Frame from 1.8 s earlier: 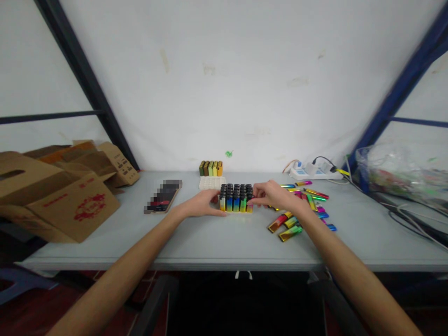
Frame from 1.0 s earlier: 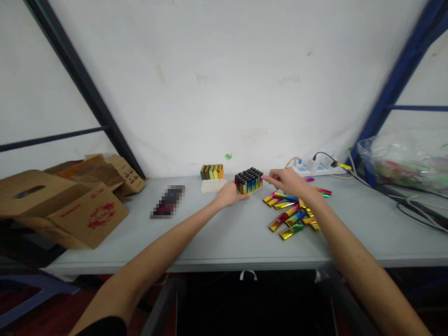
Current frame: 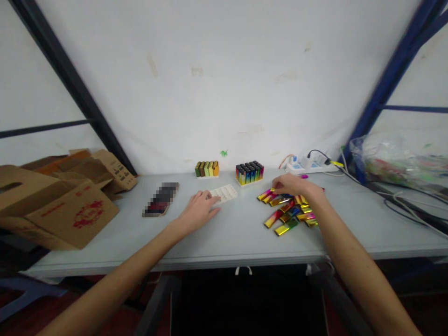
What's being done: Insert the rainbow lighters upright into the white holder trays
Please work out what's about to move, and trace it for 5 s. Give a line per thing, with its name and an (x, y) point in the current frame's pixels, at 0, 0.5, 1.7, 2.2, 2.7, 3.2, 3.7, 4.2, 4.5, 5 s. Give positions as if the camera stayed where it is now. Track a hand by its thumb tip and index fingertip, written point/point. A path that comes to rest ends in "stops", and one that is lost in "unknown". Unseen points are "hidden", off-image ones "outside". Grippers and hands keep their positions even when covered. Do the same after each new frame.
white holder tray: (224, 194) (232, 199) (237, 202) (238, 203) (239, 206) (241, 208) (238, 203) stops
blue-gold rainbow lighter: (273, 190) (248, 178) (248, 182) (247, 182) (229, 192) (227, 192) (223, 190) stops
pink-gold rainbow lighter: hidden hidden hidden hidden hidden hidden hidden (269, 192) (268, 190) (263, 179)
left hand: (218, 207)/(219, 200) (232, 210)/(233, 192) (235, 213)/(228, 199) (231, 217)/(228, 198) (233, 218)/(232, 200) (235, 219)/(234, 201) (231, 215)/(229, 199) stops
right hand: (275, 192)/(274, 192) (251, 179)/(246, 178) (244, 180)/(256, 189) (243, 181)/(252, 188) (233, 189)/(243, 195) (230, 193)/(237, 197) (254, 187)/(254, 187) (268, 200)/(263, 196) (264, 198)/(261, 196) (260, 182)/(258, 184)

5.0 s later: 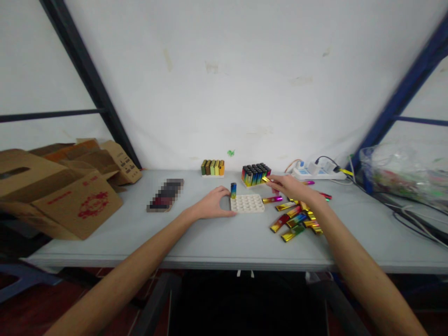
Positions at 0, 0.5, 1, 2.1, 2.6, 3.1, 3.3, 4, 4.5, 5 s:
pink-gold rainbow lighter: (270, 181) (259, 185) (258, 185) (258, 186) (246, 193) (239, 196) (238, 194) (234, 193) stops
pink-gold rainbow lighter: (272, 200) (272, 200) (272, 200) (272, 200) (272, 200) (272, 200) (272, 200) (272, 198) (262, 181) (256, 188)
right hand: (267, 184)/(264, 186) (254, 182)/(258, 189) (251, 182)/(253, 192) (248, 184)/(257, 192) (242, 189)/(248, 196) (239, 196)/(242, 197) (238, 199)/(242, 197) (267, 199)/(268, 197) (257, 182)/(253, 179) (250, 184)/(252, 193)

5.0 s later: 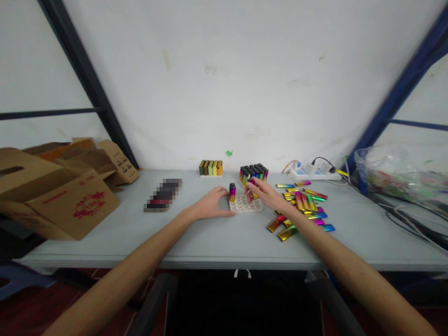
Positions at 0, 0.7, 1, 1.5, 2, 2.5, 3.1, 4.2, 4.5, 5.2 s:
pink-gold rainbow lighter: (253, 189) (256, 188) (253, 188) (240, 195) (235, 197) stops
blue-gold rainbow lighter: (286, 186) (286, 186) (286, 186) (286, 186) (286, 186) (286, 186) (282, 185) (254, 186) stops
right hand: (247, 185)/(250, 193) (249, 187)/(257, 195) (245, 186)/(250, 191) (240, 192)/(245, 198) (234, 196)/(236, 197) (239, 197)/(244, 201) (285, 186)/(280, 186) (248, 181)/(254, 187) unknown

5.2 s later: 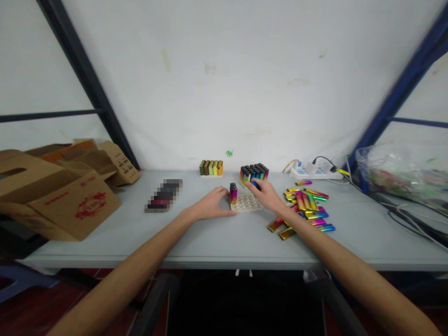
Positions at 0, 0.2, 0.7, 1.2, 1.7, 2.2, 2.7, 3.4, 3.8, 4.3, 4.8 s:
blue-gold rainbow lighter: (255, 185) (251, 187) (240, 197) (238, 198) (234, 198) stops
silver-gold rainbow lighter: hidden hidden hidden hidden hidden hidden (283, 184) (258, 187) (256, 187) (263, 187) (254, 187)
right hand: (247, 184)/(253, 191) (244, 187)/(248, 191) (238, 194)/(246, 200) (235, 198)/(239, 201) (233, 204)/(238, 202) (294, 185)/(287, 182) (282, 186)/(279, 185) (251, 181)/(261, 189) (251, 179)/(254, 187) (258, 177)/(265, 188) (251, 177)/(247, 187)

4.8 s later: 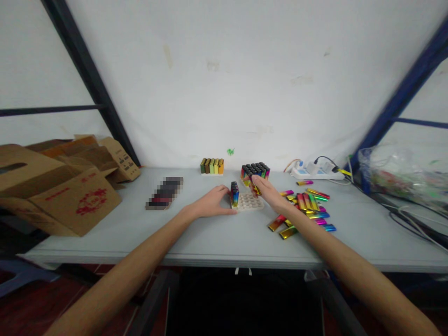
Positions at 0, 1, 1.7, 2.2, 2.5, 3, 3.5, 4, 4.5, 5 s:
silver-gold rainbow lighter: (255, 186) (239, 199) (235, 200) stops
pink-gold rainbow lighter: (305, 182) (305, 182) (305, 182) (302, 182) (301, 183) (269, 191) (260, 189) (252, 189) (253, 183) (256, 186)
right hand: (252, 176)/(248, 186) (237, 199)/(245, 199) (232, 204)/(241, 204) (279, 172)/(280, 173) (287, 186)/(288, 180) (273, 192)/(270, 192) (263, 191)/(264, 189) (250, 186)/(250, 185) (249, 180)/(256, 192) (247, 184)/(255, 192)

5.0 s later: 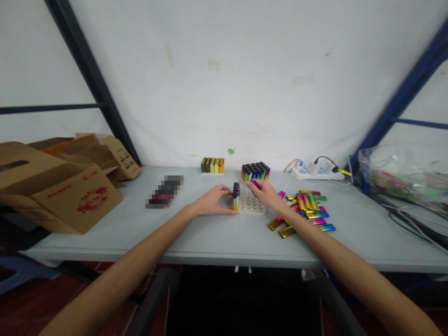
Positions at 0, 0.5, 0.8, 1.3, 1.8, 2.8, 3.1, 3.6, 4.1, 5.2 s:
pink-gold rainbow lighter: (256, 185) (246, 191) (244, 192) (242, 191) (239, 189) (239, 189) (239, 189) (239, 189) (239, 189) hidden
pink-gold rainbow lighter: (281, 195) (281, 195) (281, 195) (281, 195) (281, 195) (269, 199) (260, 188) (257, 177) (261, 183) (237, 192)
left hand: (237, 215)/(236, 198) (236, 218)/(235, 197) (238, 218)/(237, 197) (234, 213)/(236, 197) (237, 214)/(234, 194) (234, 210)/(230, 188) (234, 210)/(229, 189) (236, 212)/(232, 194) (237, 214)/(233, 196) (239, 215)/(235, 196)
right hand: (247, 183)/(255, 191) (242, 188)/(249, 195) (242, 192)/(247, 196) (241, 197)/(243, 196) (274, 181)/(280, 185) (259, 198)/(270, 200) (251, 187)/(257, 188) (251, 177)/(257, 185) (253, 182)/(262, 190) (239, 194)/(242, 193)

